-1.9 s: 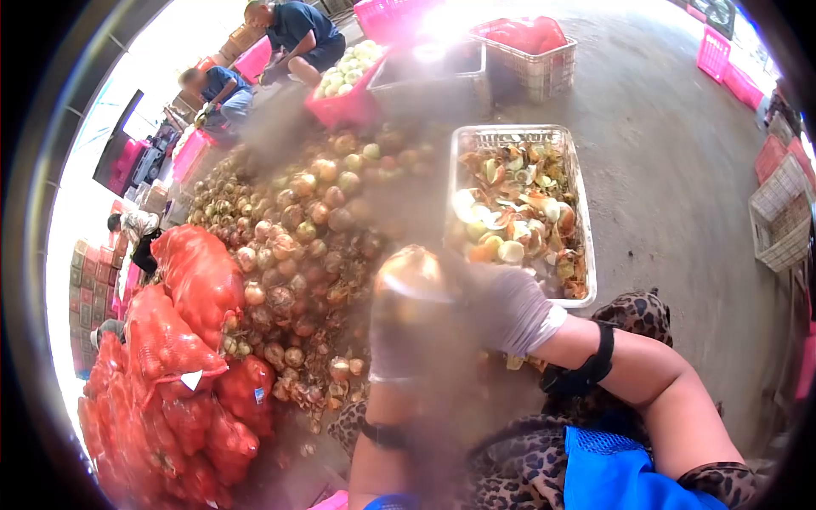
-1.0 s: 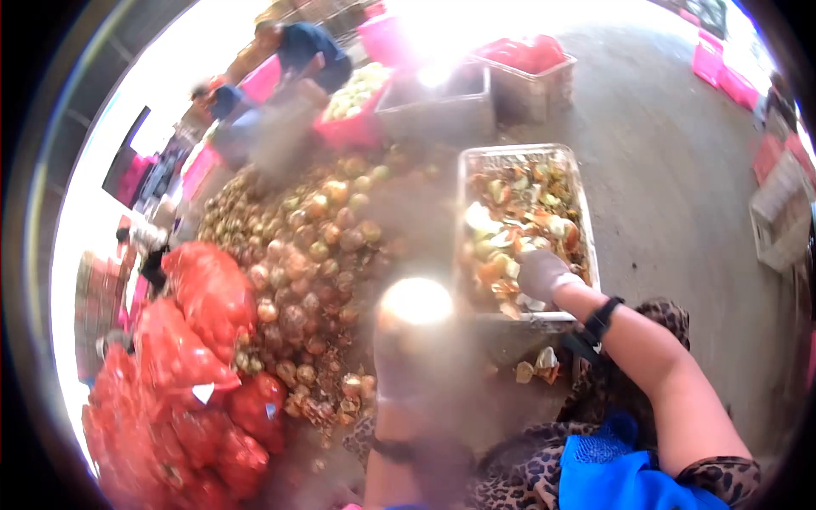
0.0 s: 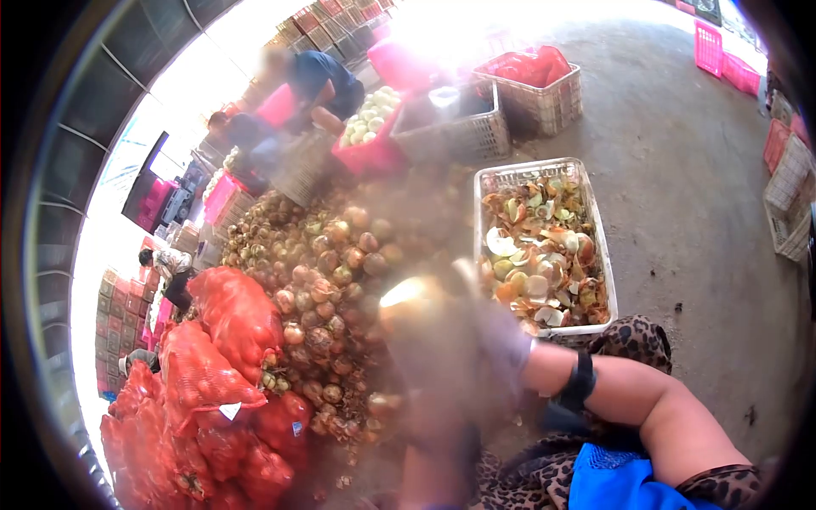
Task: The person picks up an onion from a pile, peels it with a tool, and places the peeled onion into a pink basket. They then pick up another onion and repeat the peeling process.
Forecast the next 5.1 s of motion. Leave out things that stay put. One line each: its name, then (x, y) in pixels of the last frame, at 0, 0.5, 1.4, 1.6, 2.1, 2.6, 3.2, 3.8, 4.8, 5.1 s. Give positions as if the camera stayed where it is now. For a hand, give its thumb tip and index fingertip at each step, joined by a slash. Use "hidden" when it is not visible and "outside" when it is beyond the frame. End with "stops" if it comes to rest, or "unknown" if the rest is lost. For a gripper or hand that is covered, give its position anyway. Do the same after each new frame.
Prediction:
large onion: (413, 307) (424, 312) (420, 327) (435, 326) (456, 323) (405, 336) outside outside hidden hidden
peeling knife: (469, 280) hidden hidden (471, 288) (508, 236) (558, 193) hidden hidden (491, 298) (513, 308)
left hand: (391, 321)/(403, 301) (404, 322)/(426, 293) (364, 343)/(404, 308) (374, 327)/(433, 291) (442, 335)/(457, 312) (382, 370)/(405, 343) unknown
right hand: (456, 313)/(456, 310) (460, 289)/(460, 287) (464, 301)/(462, 285) (465, 318)/(467, 308) (505, 277)/(505, 276) (551, 200)/(557, 196) (500, 300)/(494, 289) (512, 324)/(508, 315) (496, 307)/(492, 290) (513, 310)/(510, 294)

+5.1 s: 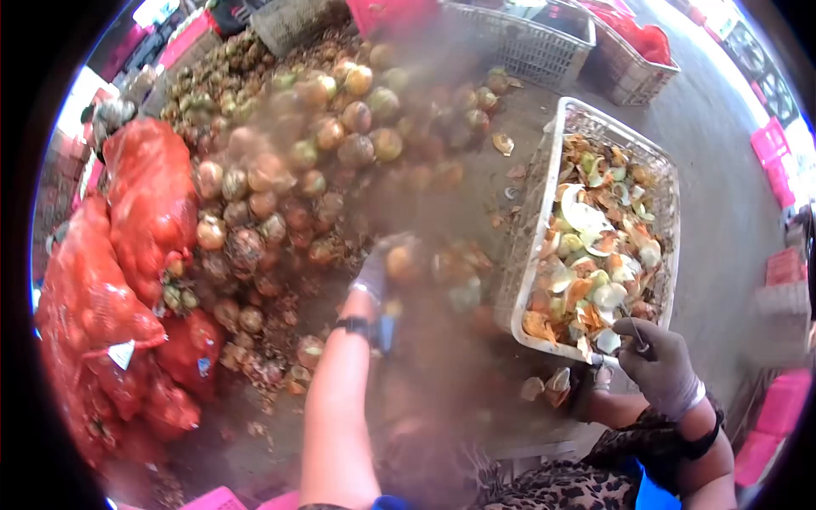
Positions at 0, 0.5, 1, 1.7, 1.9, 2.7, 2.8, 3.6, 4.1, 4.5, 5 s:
yellow onion: (402, 261) (658, 494) (670, 477) (672, 495) (633, 464) hidden hidden (656, 426) (648, 439) (658, 488) (659, 425)
peeling knife: (625, 351) (649, 368) (679, 390) hidden hidden hidden hidden (703, 417) (703, 361) (697, 320) (668, 449)
left hand: (395, 238)/(409, 238) outside/(664, 419) outside/(668, 405) outside/(681, 417) outside/(635, 409) (709, 391)/(694, 365) (724, 395)/(708, 369) (675, 421)/(668, 372) (665, 460)/(647, 392) outside/(686, 443) (662, 477)/(653, 376)
right hand: (627, 356)/(624, 326) outside/(708, 500) (675, 412)/(670, 390) (615, 465)/(625, 438) (633, 445)/(639, 429) (641, 433)/(640, 419) (635, 431)/(636, 416) (693, 438)/(708, 401) (665, 401)/(661, 387) (683, 356)/(678, 324) (670, 451)/(694, 420)

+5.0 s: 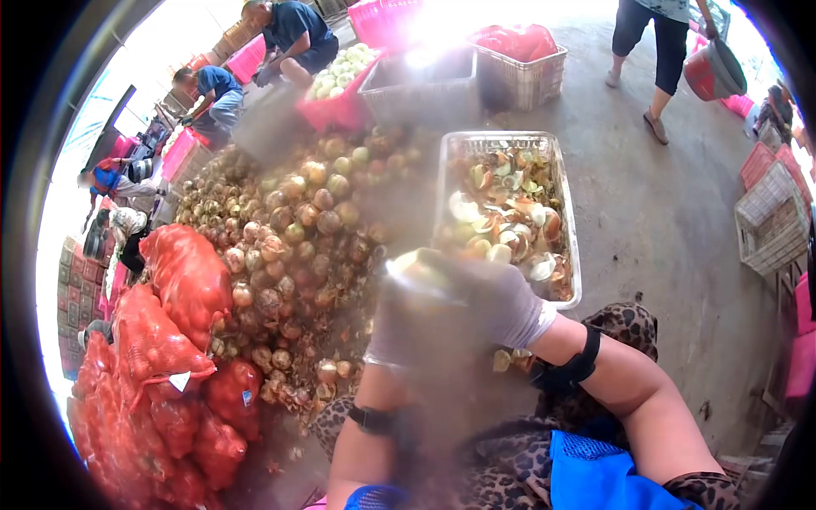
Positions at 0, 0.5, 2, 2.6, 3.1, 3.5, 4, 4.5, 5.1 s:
yellow onion: (418, 277) (419, 280) (363, 267) (353, 271) (369, 272) (401, 278) (403, 289) (432, 293) (437, 292)
peeling knife: (436, 292) (441, 295) hidden (397, 293) (432, 248) (465, 207) (481, 235) (485, 227) (490, 218)
left hand: (387, 284)/(432, 262) (404, 293)/(422, 260) (366, 283)/(345, 244) (364, 288)/(347, 264) (360, 287)/(361, 259) (370, 284)/(400, 253) (388, 290)/(392, 250) (454, 315)/(405, 256) (426, 296)/(433, 258)
right hand: (452, 299)/(443, 269) (461, 302)/(456, 240) (432, 325)/(413, 298) (417, 309)/(415, 281) (429, 260)/(429, 251) (441, 274)/(441, 267) (480, 242)/(483, 211) (463, 292)/(457, 271) (475, 279)/(476, 271)

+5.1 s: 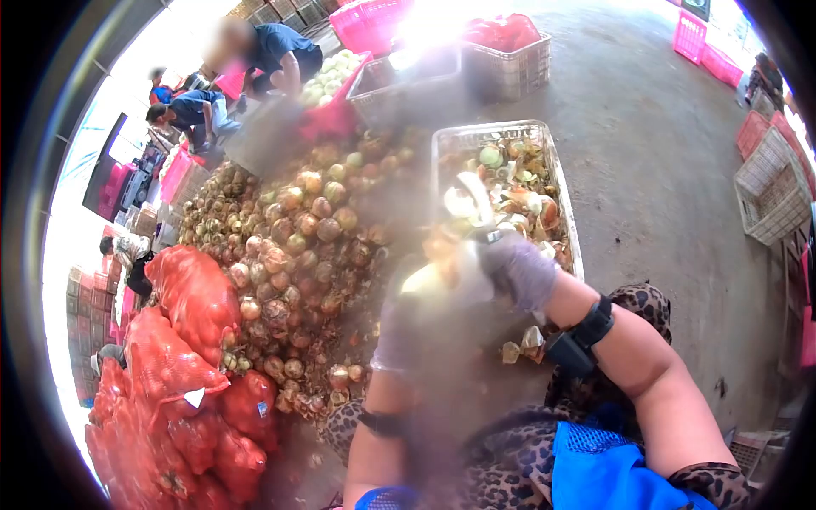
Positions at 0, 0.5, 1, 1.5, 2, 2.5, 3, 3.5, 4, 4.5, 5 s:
yellow onion: (431, 288) (410, 283) (423, 288) (441, 293) (439, 283) (425, 271) (401, 282) (232, 443) outside hidden hidden
peeling knife: (482, 210) (459, 263) (471, 217) (459, 225) (466, 233) (472, 241) (538, 180) (511, 213) (479, 251) (445, 290) (468, 233)
left hand: (418, 293)/(425, 255) (394, 289)/(396, 254) (397, 300)/(409, 253) (399, 301)/(419, 264) (459, 288)/(438, 255) (421, 283)/(434, 250) (352, 294)/(416, 253) (223, 462)/(223, 427) outside outside (324, 292)/(313, 280)
right hand: (472, 273)/(473, 264) (464, 291)/(455, 247) (472, 231)/(462, 226) (451, 248)/(453, 249) (463, 259)/(468, 253) (461, 258)/(464, 231) (509, 221)/(513, 211) (491, 245)/(493, 238) (488, 267)/(494, 261) (450, 303)/(452, 286) (471, 249)/(470, 234)

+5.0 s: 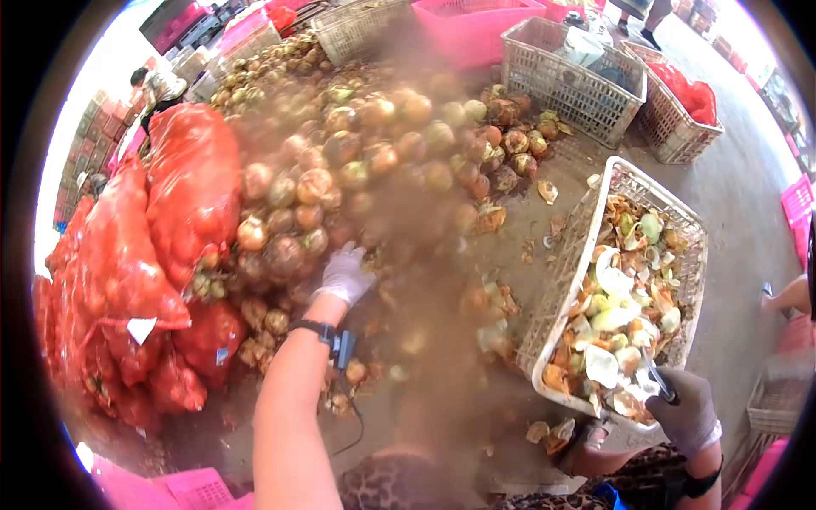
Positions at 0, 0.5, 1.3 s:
peeling knife: (658, 377) (664, 345) (673, 339)
left hand: (370, 276)/(361, 248) (374, 289)/(376, 265) (439, 227)/(436, 219)
right hand: (652, 402)/(658, 379) (663, 371)/(663, 349) (673, 363)/(670, 327)

